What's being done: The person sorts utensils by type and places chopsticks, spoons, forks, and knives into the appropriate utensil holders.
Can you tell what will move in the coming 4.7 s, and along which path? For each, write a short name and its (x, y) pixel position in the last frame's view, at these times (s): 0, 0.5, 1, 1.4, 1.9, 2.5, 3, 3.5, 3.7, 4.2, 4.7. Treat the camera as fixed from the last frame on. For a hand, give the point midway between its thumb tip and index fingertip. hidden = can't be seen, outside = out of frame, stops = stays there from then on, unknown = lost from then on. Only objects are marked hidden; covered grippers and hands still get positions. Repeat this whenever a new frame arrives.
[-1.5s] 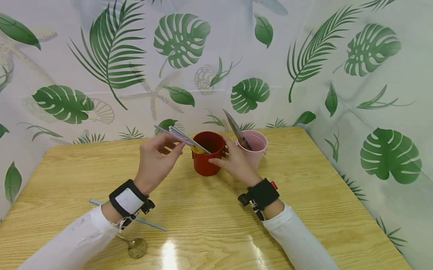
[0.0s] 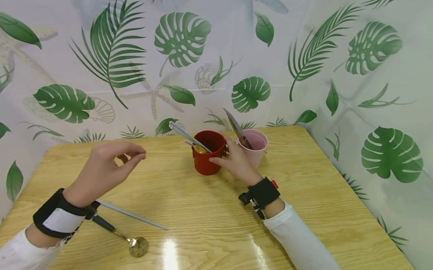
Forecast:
blue straw: (131, 214) (131, 214) (131, 214) (133, 216) (137, 213) (152, 174) (142, 120) (156, 114) (168, 123) (175, 132) (180, 137)
left hand: (158, 156) (149, 183) (147, 206) (147, 211) (152, 208) (160, 176) (158, 129) (172, 120) (180, 126) (189, 134) (192, 139)

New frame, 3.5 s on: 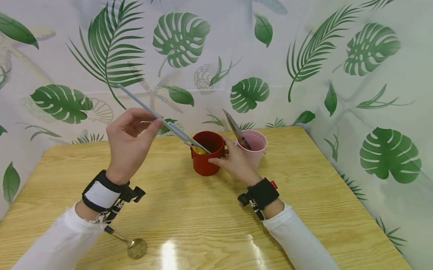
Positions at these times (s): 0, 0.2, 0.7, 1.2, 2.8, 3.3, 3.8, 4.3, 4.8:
blue straw: (154, 114) (166, 123) (174, 133) (178, 138) (192, 139) stops
left hand: (171, 121) (179, 127) (188, 134) (190, 140) unknown

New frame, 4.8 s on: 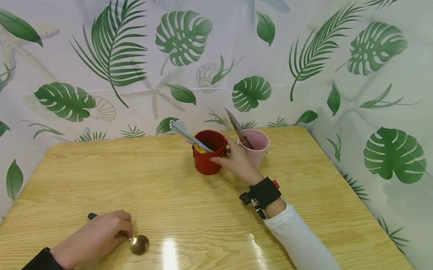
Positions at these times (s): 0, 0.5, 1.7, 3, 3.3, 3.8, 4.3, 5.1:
gold spoon with dark green handle: (124, 235) (126, 233) (136, 179) (158, 105) (160, 101) (174, 120) (174, 121) (183, 127)
left hand: (145, 233) (146, 230) (157, 182) (165, 99) (168, 99) (180, 116) (179, 118) (185, 122)

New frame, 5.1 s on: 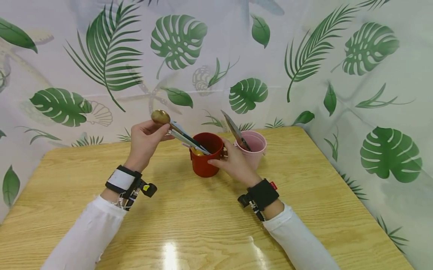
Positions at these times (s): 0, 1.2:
gold spoon with dark green handle: (179, 131) (190, 141)
left hand: (182, 125) (198, 143)

